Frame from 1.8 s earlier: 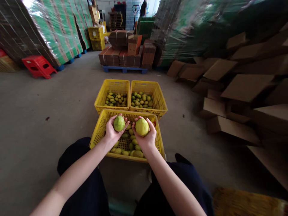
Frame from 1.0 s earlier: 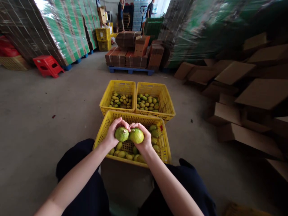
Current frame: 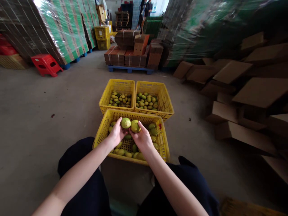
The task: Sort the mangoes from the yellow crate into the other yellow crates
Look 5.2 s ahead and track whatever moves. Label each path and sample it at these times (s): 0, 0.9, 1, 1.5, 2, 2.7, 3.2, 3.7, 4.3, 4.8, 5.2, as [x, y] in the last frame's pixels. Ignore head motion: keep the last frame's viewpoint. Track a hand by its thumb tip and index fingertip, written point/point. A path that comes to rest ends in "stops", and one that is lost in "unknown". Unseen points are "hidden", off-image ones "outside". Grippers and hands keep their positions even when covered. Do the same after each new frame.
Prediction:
round green mango: [126, 123] [129, 120] [128, 119] [129, 120] [129, 116] [127, 117] [124, 118] [126, 117] [125, 116] [128, 117] [129, 117]
large yellow-green mango: [135, 126] [141, 122] [141, 122] [142, 122] [143, 120] [140, 119] [136, 120] [136, 122] [136, 120] [138, 122] [140, 120]
left hand: [123, 117]/[127, 121] [131, 126]/[130, 117] [131, 125]/[128, 114] [128, 117]/[128, 118] [124, 115]/[126, 113] [122, 115]/[126, 108] [129, 118]/[128, 114] [129, 117]/[128, 114] [123, 114]/[123, 114] [127, 117]/[128, 116] [126, 117]/[126, 116]
right hand: [138, 121]/[138, 121] [139, 126]/[141, 116] [136, 127]/[142, 115] [145, 118]/[142, 119] [146, 123]/[145, 113] [145, 122]/[143, 115] [141, 121]/[139, 117] [138, 123]/[136, 121] [140, 122]/[140, 117] [137, 123]/[138, 118] [142, 121]/[143, 119]

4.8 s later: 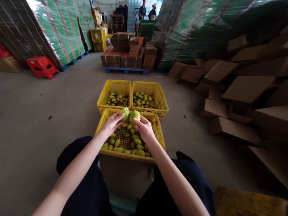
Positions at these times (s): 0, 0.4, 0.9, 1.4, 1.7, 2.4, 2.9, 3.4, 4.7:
round green mango: [125, 114] [126, 113] [124, 114] [122, 119] [120, 119] [124, 117] [125, 122] [133, 168] hidden
large yellow-green mango: [135, 118] [137, 116] [135, 116] [137, 122] [140, 118] [138, 118] [143, 123] [154, 126] [146, 102]
left hand: [124, 114]/[125, 113] [123, 114]/[124, 113] [120, 112]/[122, 113] [121, 113]/[127, 116] [117, 114]/[123, 112] [122, 111]/[126, 104] [122, 113]/[126, 113] [139, 164]/[142, 164] [116, 116]/[120, 113]
right hand: [134, 118]/[134, 115] [138, 116]/[139, 115] [140, 114]/[137, 115] [136, 117]/[133, 119] [142, 117]/[139, 112] [143, 111]/[140, 107] [147, 116]/[144, 114] [160, 122]/[158, 116] [149, 108]/[147, 109]

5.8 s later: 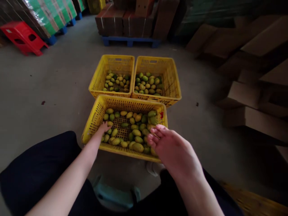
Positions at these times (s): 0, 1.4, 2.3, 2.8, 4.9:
large pale yellow mango: hidden [181, 138] [157, 131] [143, 122] hidden
slender green mango: [125, 125] [125, 125] [128, 97] [127, 109] [119, 110]
left hand: [112, 125]/[110, 123] [128, 127]/[126, 121] [125, 96]/[129, 97] [126, 123]/[127, 106] [118, 102]/[123, 109]
right hand: [162, 128]/[160, 126] [187, 125]/[180, 126] [167, 119]/[158, 119] [139, 124]/[146, 107] unknown

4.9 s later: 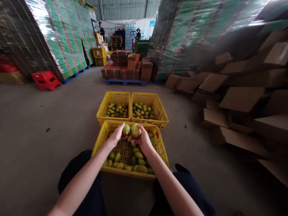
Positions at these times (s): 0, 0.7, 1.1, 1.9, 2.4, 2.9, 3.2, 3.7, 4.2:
slender green mango: [126, 129] [128, 123] [123, 124] [123, 126] [121, 126] [115, 125] [115, 125] [121, 126] [117, 125]
left hand: [125, 123]/[129, 128] [128, 122]/[127, 115] [123, 117]/[125, 117] [121, 118]/[125, 121] [118, 119]/[123, 120] [112, 120]/[117, 118] [111, 118]/[116, 120] [117, 118]/[122, 119] [114, 120]/[119, 118]

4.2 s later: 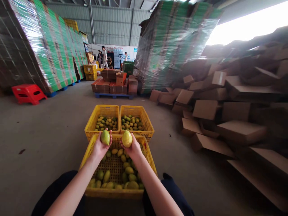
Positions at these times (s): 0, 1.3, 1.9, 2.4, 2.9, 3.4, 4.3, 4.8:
large pale yellow mango: [127, 139] [126, 138] [129, 144] [126, 144] [127, 136] [127, 134] [126, 134] [123, 134]
slender green mango: [105, 137] [104, 133] [111, 141] [114, 143] [113, 132] [111, 134] [116, 135] [113, 130]
left hand: [102, 133]/[107, 130] [101, 127]/[105, 125] [108, 128]/[113, 135] [112, 130]/[115, 136] [108, 130]/[115, 127] [108, 129]/[114, 132] [118, 141]/[114, 133] [111, 132]/[110, 128]
right hand: [130, 133]/[125, 134] [128, 132]/[126, 132] [131, 130]/[128, 137] [128, 131]/[125, 136] [130, 134]/[130, 129] [130, 130]/[128, 132] [124, 140]/[128, 134] [124, 136]/[127, 130]

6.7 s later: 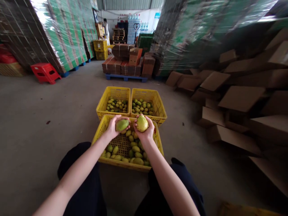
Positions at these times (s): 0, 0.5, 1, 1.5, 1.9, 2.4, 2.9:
large pale yellow mango: [142, 123] [155, 129] [139, 138] [141, 133] hidden hidden hidden
slender green mango: [122, 125] [120, 140] hidden hidden hidden hidden hidden
left hand: [122, 116]/[128, 119] [122, 139]/[123, 139] [114, 162]/[114, 156] [106, 149]/[106, 146] [106, 155]/[105, 149] unknown
right hand: [145, 117]/[142, 115] [157, 123]/[154, 120] [139, 132]/[137, 133] [141, 132]/[139, 133] [136, 144]/[135, 143] [140, 163]/[138, 157] [144, 168]/[141, 156]

